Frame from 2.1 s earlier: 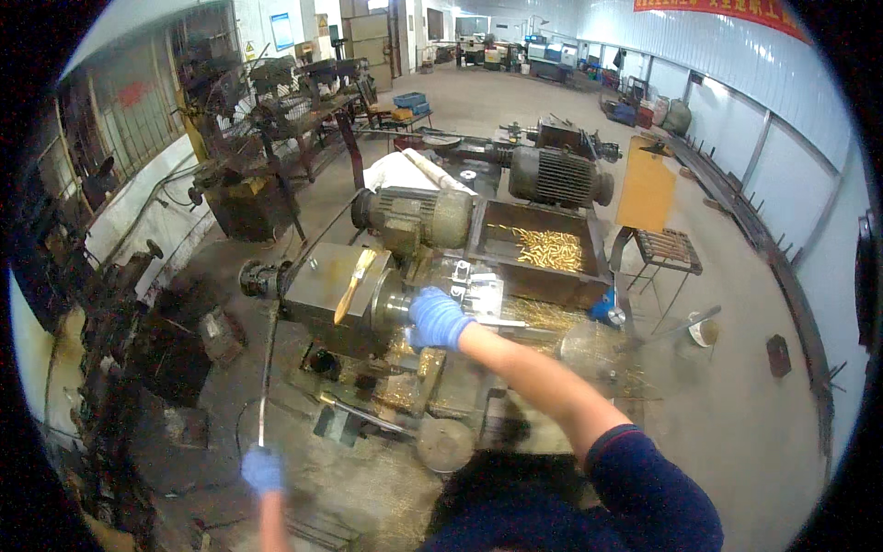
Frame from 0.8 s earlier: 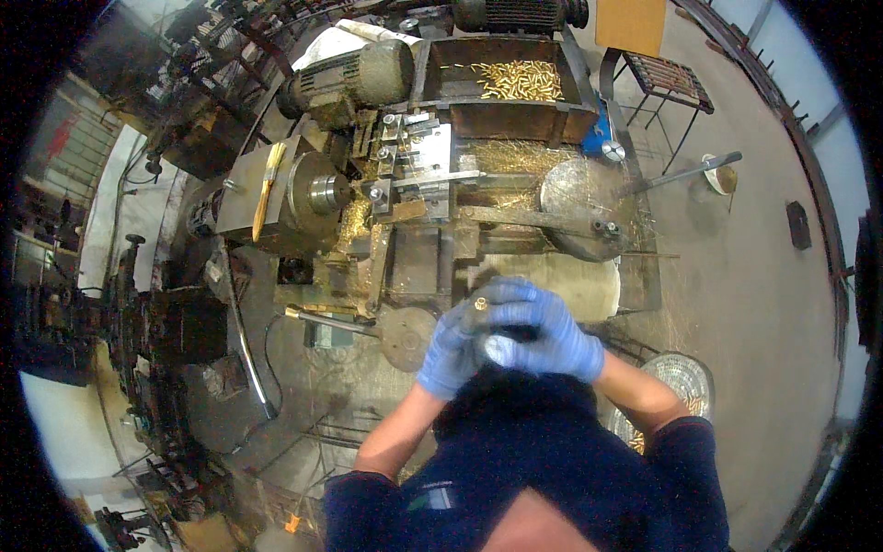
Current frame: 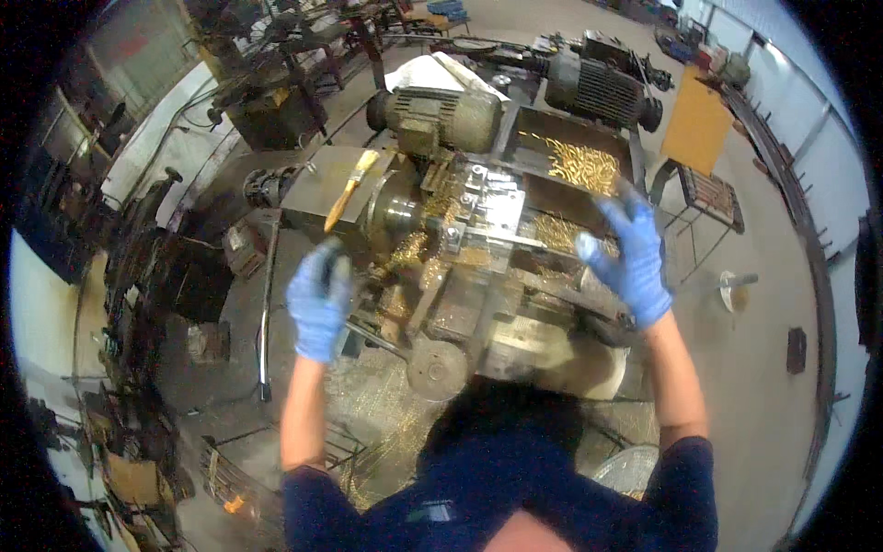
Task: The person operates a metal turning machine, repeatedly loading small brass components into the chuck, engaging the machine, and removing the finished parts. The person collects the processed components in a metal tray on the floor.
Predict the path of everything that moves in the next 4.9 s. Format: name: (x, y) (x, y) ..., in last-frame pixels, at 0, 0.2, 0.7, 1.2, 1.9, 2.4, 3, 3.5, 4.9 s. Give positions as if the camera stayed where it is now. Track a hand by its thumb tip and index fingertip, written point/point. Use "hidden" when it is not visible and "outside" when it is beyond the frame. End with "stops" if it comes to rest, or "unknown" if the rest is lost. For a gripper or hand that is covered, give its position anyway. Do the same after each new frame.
wooden-handled paintbrush: (349, 190) (349, 190) (432, 212) (428, 214) (433, 177) (339, 187) (349, 190) stops
left hand: (350, 263)/(336, 239) (345, 223)/(323, 194) (416, 218)/(413, 216) (422, 216)/(413, 220) (434, 183)/(425, 186) (330, 210)/(323, 188) (380, 296)/(376, 288) (387, 300)/(383, 297) (467, 341)/(473, 333)
right hand: (586, 238)/(603, 198) (534, 337)/(541, 304) (573, 376)/(583, 359) (585, 376)/(594, 364) (600, 380)/(609, 369) (602, 385)/(610, 375) (636, 492)/(642, 497) (595, 484)/(604, 486) (474, 368)/(474, 353)

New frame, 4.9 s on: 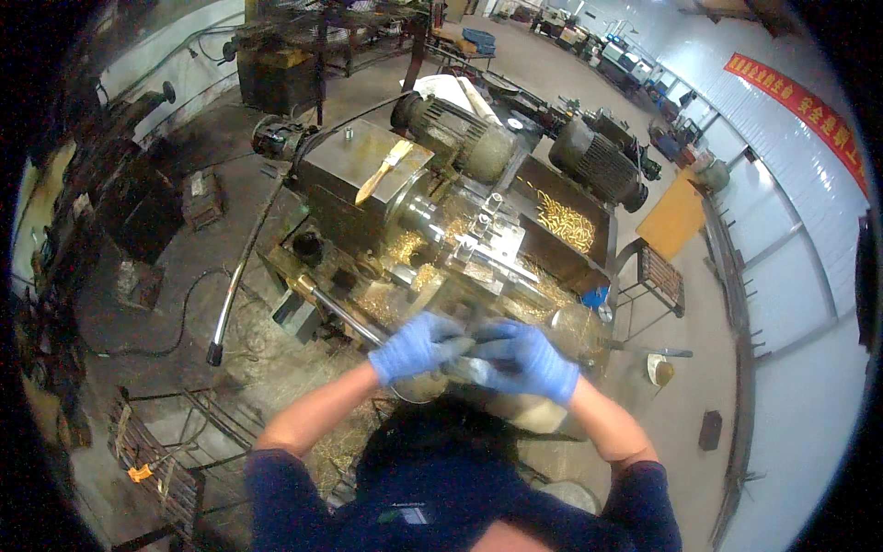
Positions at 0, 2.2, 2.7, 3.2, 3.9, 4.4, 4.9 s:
long black-gripped carriage feed lever: (653, 349) (653, 349) (653, 349) (645, 349) (624, 431) (615, 443) (612, 441)
left hand: (471, 346)/(470, 340) (288, 317)/(284, 311) (285, 308)/(280, 305) (293, 269)/(291, 263) (306, 248)/(304, 255) (306, 247)/(301, 251) (301, 249)/(295, 251)
right hand: (478, 371)/(477, 358) (595, 357)/(604, 351) (613, 378)/(617, 379) (629, 366)/(640, 347) (635, 461)/(639, 464) (626, 485)/(629, 489) (613, 458)/(622, 456)

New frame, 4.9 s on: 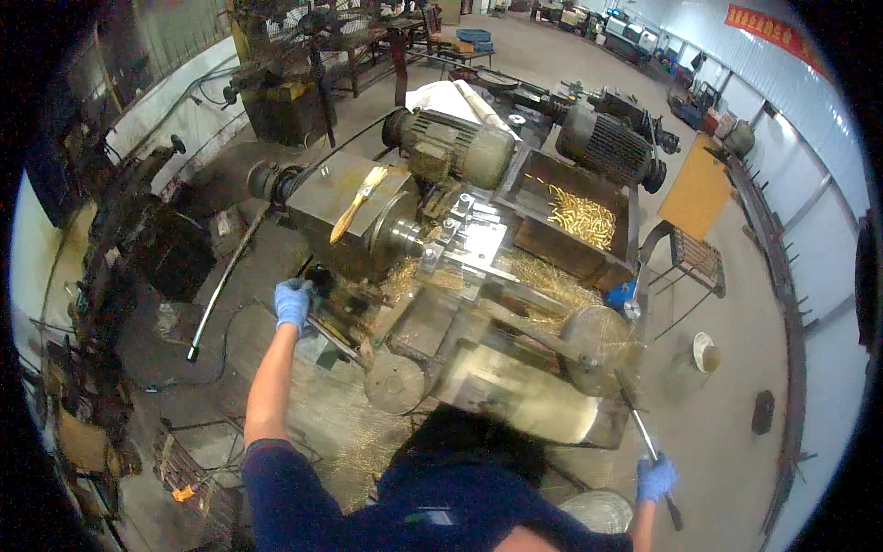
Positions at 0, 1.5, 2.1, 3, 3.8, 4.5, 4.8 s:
brass-tipped cross-slide lever: (334, 338) (314, 391) stops
long black-gripped carriage feed lever: (648, 444) (664, 429) (663, 426) (664, 433) (661, 438) (661, 443) (659, 447)
left hand: (311, 282)/(306, 283) (273, 369)/(274, 377) (281, 361)/(279, 363) (280, 357)/(279, 359) stops
right hand: (651, 462)/(661, 458) (690, 466)/(694, 467) (685, 469)/(693, 471) (682, 476)/(689, 478) (677, 485)/(686, 487) (671, 493)/(680, 497) (668, 498)/(677, 500)

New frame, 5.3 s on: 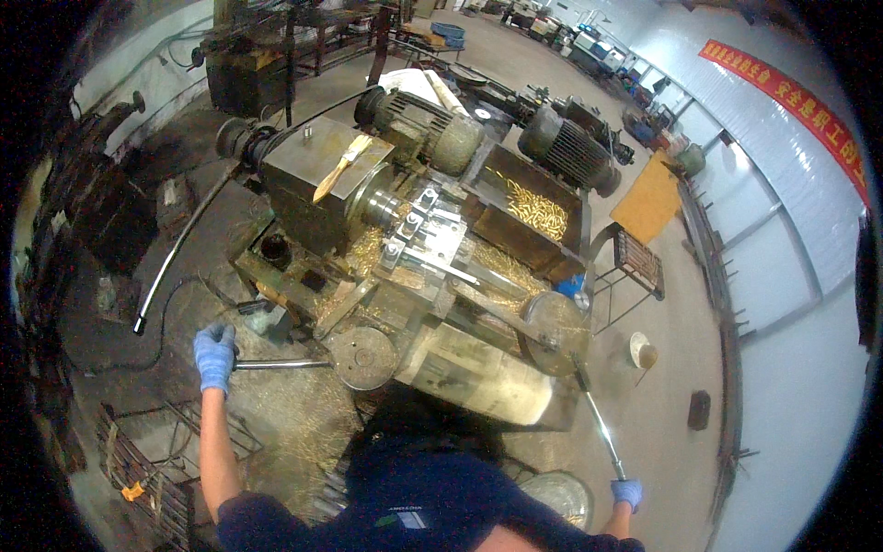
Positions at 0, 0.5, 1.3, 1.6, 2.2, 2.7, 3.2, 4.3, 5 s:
brass-tipped cross-slide lever: (272, 364) (265, 363) (263, 408) (266, 429) (275, 414) (315, 393) (319, 395) (316, 395) (309, 400)
long black-gripped carriage feed lever: (606, 433) (600, 436) (608, 350) (611, 373) (600, 411) (609, 416) (612, 423) (602, 429) (596, 428)
left hand: (230, 325)/(229, 330) (228, 327)/(229, 333) (246, 399)/(241, 410) (251, 426)/(251, 440) (270, 410)/(265, 423) (333, 400)/(317, 398) (333, 399)/(319, 399) (330, 399)/(313, 402) (325, 407)/(308, 405)
right hand: (614, 484)/(624, 489) (602, 463)/(615, 461) (623, 347)/(627, 350) (626, 368)/(630, 375) (606, 420)/(614, 422) (634, 453)/(641, 454) (631, 461)/(637, 464) (619, 476)/(627, 479) (597, 437)/(611, 431)

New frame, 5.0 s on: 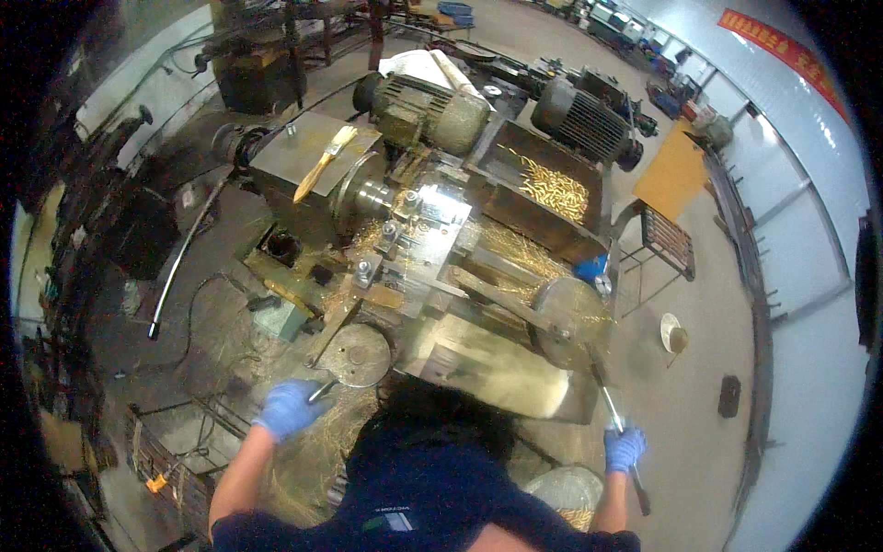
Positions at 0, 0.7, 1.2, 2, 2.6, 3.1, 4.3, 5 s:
long curved chuck clamping lever: (178, 257) (178, 257) (178, 257) (178, 257) (178, 257) (178, 257) (199, 228) (222, 270)
brass-tipped cross-slide lever: (317, 395) (290, 390) (292, 307) (319, 323) (321, 324) (314, 317) stops
long black-gripped carriage feed lever: (617, 422) (644, 333) (616, 405) hidden hidden hidden hidden hidden
left hand: (327, 404)/(312, 401) (239, 357)/(244, 374) (270, 246)/(270, 255) (295, 261)/(286, 266) (296, 260)/(295, 271) (262, 281)/(260, 279) (182, 276)/(173, 267) (215, 346)/(206, 351)
right hand: (617, 433)/(632, 426) (644, 335)/(649, 330) (614, 417)/(624, 424) (578, 253)/(583, 236) (515, 240)/(532, 231) (517, 260)/(542, 252) (416, 243)/(430, 230) (383, 229)/(410, 223)

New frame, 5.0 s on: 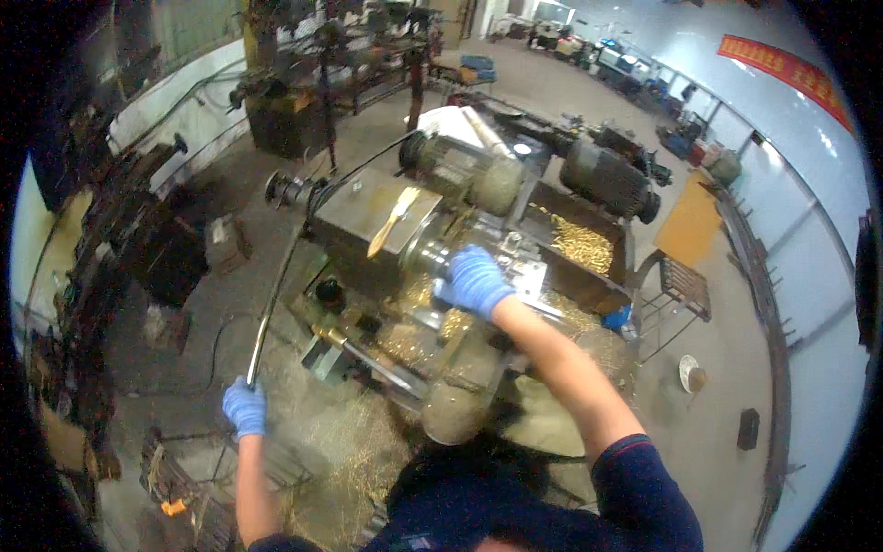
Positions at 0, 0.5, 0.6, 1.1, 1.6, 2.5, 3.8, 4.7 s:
wooden-handled paintbrush: (392, 222) (392, 222) (392, 222) (392, 222) (392, 222) (392, 222) (468, 232) (415, 205)
small brass component: hidden (489, 378) (495, 382) (523, 400) (531, 400) hidden hidden hidden
left hand: (258, 385)/(247, 389) (466, 372)/(457, 361) (506, 382)/(497, 374) (507, 395)/(523, 398) (521, 397)/(531, 407) (404, 295)/(397, 279) (458, 247)/(459, 235) (400, 231)/(401, 213)
right hand: (439, 285)/(461, 280) (491, 405)/(504, 395) (503, 416)/(511, 402) (529, 440)/(531, 419) (530, 428)/(534, 412) (602, 300)/(617, 279) (583, 416)/(590, 409) (593, 425)/(598, 419)

